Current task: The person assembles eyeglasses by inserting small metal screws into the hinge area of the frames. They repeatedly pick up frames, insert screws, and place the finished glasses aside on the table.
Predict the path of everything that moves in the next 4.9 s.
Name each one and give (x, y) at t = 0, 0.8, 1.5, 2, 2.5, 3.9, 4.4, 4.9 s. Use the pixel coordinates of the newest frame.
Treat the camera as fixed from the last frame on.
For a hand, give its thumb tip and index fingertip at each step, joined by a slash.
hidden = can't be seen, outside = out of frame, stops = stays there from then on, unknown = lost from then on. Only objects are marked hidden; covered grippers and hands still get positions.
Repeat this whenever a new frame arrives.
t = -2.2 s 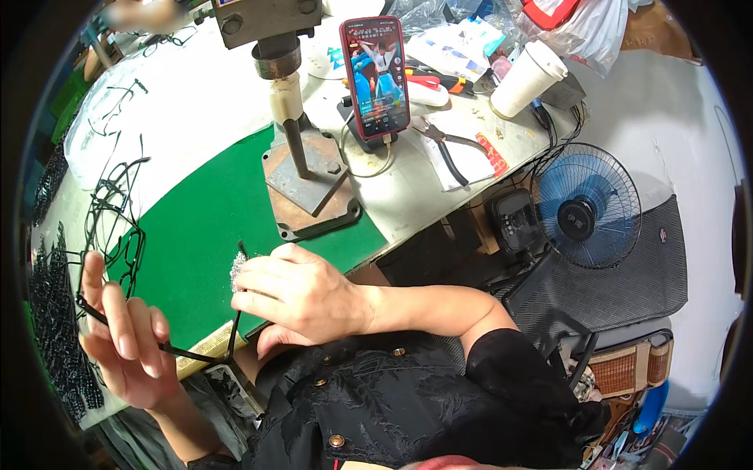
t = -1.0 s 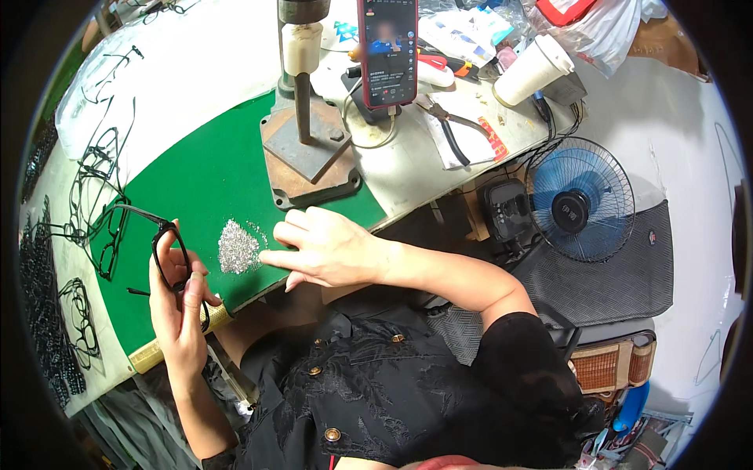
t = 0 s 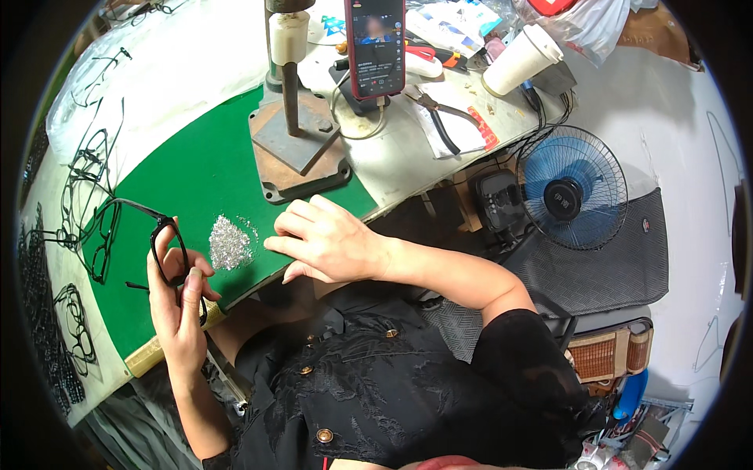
black eyeglass frame: (177, 270) (178, 265) (186, 264) (186, 269) (179, 278) (182, 250) (216, 250) (295, 265)
left hand: (194, 269)/(169, 223) (195, 263)/(172, 219) (201, 266)/(178, 213) (197, 272)/(177, 219) (194, 275)/(169, 226) (207, 249)/(183, 187) (245, 251)/(232, 173) (321, 266)/(314, 198)
right hand: (289, 281)/(278, 245) (291, 281)/(285, 252) (291, 237)/(285, 229) (280, 239)/(281, 228) (278, 243)/(283, 234) (272, 247)/(282, 239) (292, 214)/(291, 216) (320, 172)/(323, 177)

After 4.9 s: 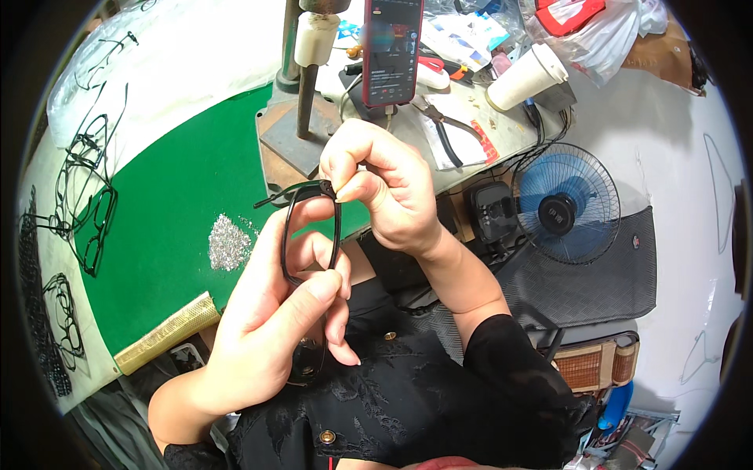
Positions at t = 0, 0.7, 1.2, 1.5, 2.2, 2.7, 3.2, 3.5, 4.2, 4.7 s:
black eyeglass frame: (309, 270) (291, 271) (317, 264) (324, 270) (309, 286) (296, 290) (294, 282) (295, 280) (290, 280) (279, 277)
left hand: (340, 273)/(328, 203) (315, 275)/(307, 204) (331, 293)/(323, 217) (331, 294)/(326, 226) (316, 306)/(332, 240) (304, 308)/(321, 240) (304, 300)/(316, 224) (303, 295)/(316, 220) (296, 290)/(313, 217) (282, 287)/(304, 209)
right hand: (340, 178)/(339, 183) (311, 173)/(309, 181) (322, 188)/(330, 184) (323, 195)/(333, 188) (330, 208)/(334, 198) (324, 210)/(328, 194) (311, 201)/(317, 187) (317, 200)/(317, 182) (309, 198)/(313, 177) (317, 219)/(308, 161)

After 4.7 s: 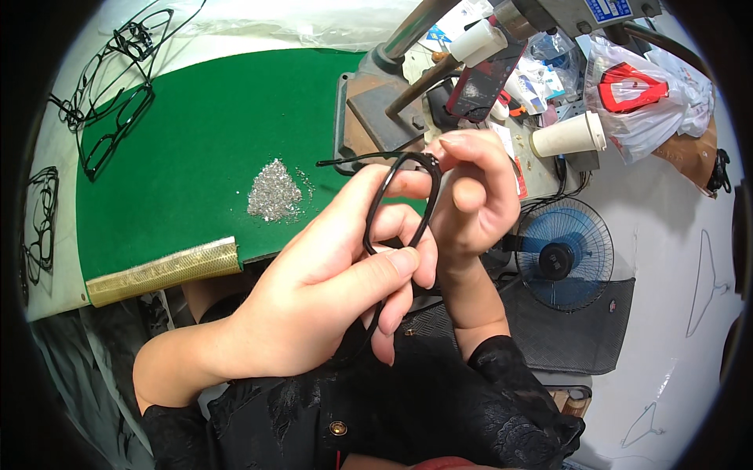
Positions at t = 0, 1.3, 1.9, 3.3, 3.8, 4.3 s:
black eyeglass frame: (392, 241) (393, 200) (433, 69) (476, 116) (477, 106) (451, 86)
press lever with red knob: (661, 43) (661, 43) hidden hidden (685, 142) hidden
left hand: (420, 251)/(425, 184) (427, 194)/(427, 143) (481, 36)/(463, 20) (502, 65)/(499, 63) (512, 79)/(492, 70) (472, 74)/(466, 59)
right hand: (465, 198)/(441, 142) (501, 176)/(437, 105) (419, 161)/(412, 159) unknown

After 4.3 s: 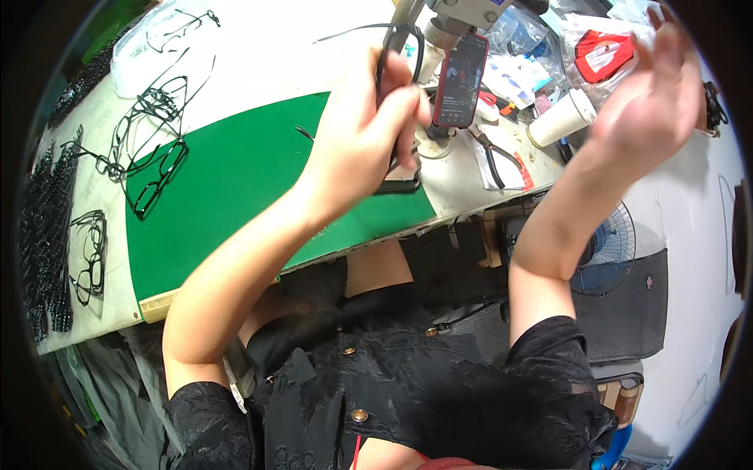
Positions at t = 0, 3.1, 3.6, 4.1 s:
black eyeglass frame: (398, 106) (365, 79) (315, 182) (281, 212)
left hand: (408, 92)/(404, 81) (396, 57)/(392, 49) (322, 199)/(319, 185) (270, 249)/(289, 183)

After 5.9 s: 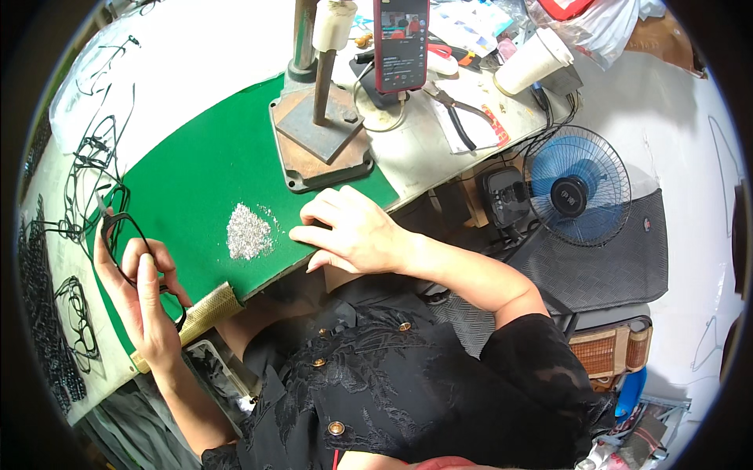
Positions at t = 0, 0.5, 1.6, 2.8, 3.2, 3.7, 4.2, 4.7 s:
black eyeglass frame: (141, 268) (163, 264) (170, 264) (196, 253) (195, 259) (300, 265) (361, 257) (358, 268)
left hand: (141, 257)/(110, 215) (177, 261)/(154, 212) (181, 266)/(158, 220) (204, 266)/(185, 201) (202, 257)/(182, 194) (320, 285)/(324, 207) (371, 288)/(373, 223) (360, 294)/(369, 237)
right hand: (313, 267)/(297, 232) (308, 227)/(305, 222) (307, 227)/(305, 222) (302, 239)/(303, 230) (300, 243)/(304, 236) (343, 160)/(347, 169) (364, 181)/(368, 176) (358, 195)/(369, 182)

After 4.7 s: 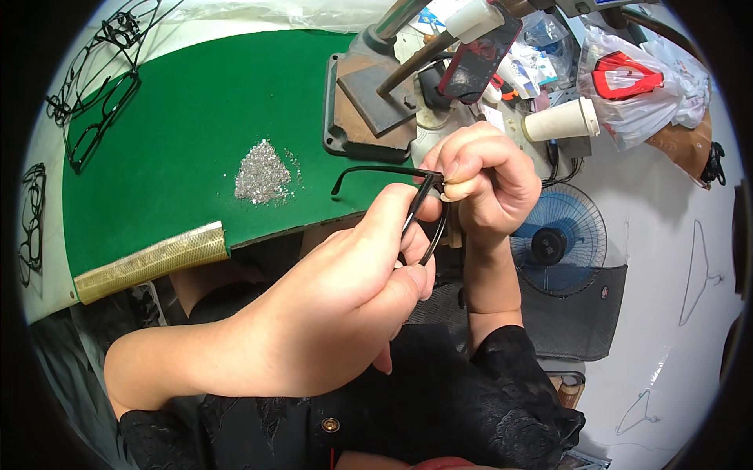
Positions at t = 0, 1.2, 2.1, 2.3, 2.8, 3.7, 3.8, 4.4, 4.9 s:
black eyeglass frame: (419, 247) (412, 263) (405, 255) (403, 252) (404, 249) (386, 222) stops
left hand: (424, 272)/(431, 220) (428, 290)/(439, 233) (428, 281)/(437, 221) (427, 278)/(435, 218) (425, 272)/(435, 210) (412, 236)/(421, 172) (409, 236)/(419, 172) (405, 235)/(415, 169) (413, 233)/(417, 169)
right hand: (448, 176)/(450, 169) (446, 181)/(448, 177) (456, 176)/(451, 168) (448, 172)/(445, 166) (441, 164)/(443, 158) (421, 243)/(433, 126) (420, 240)/(432, 127) (399, 241)/(433, 121) (400, 252)/(432, 121)

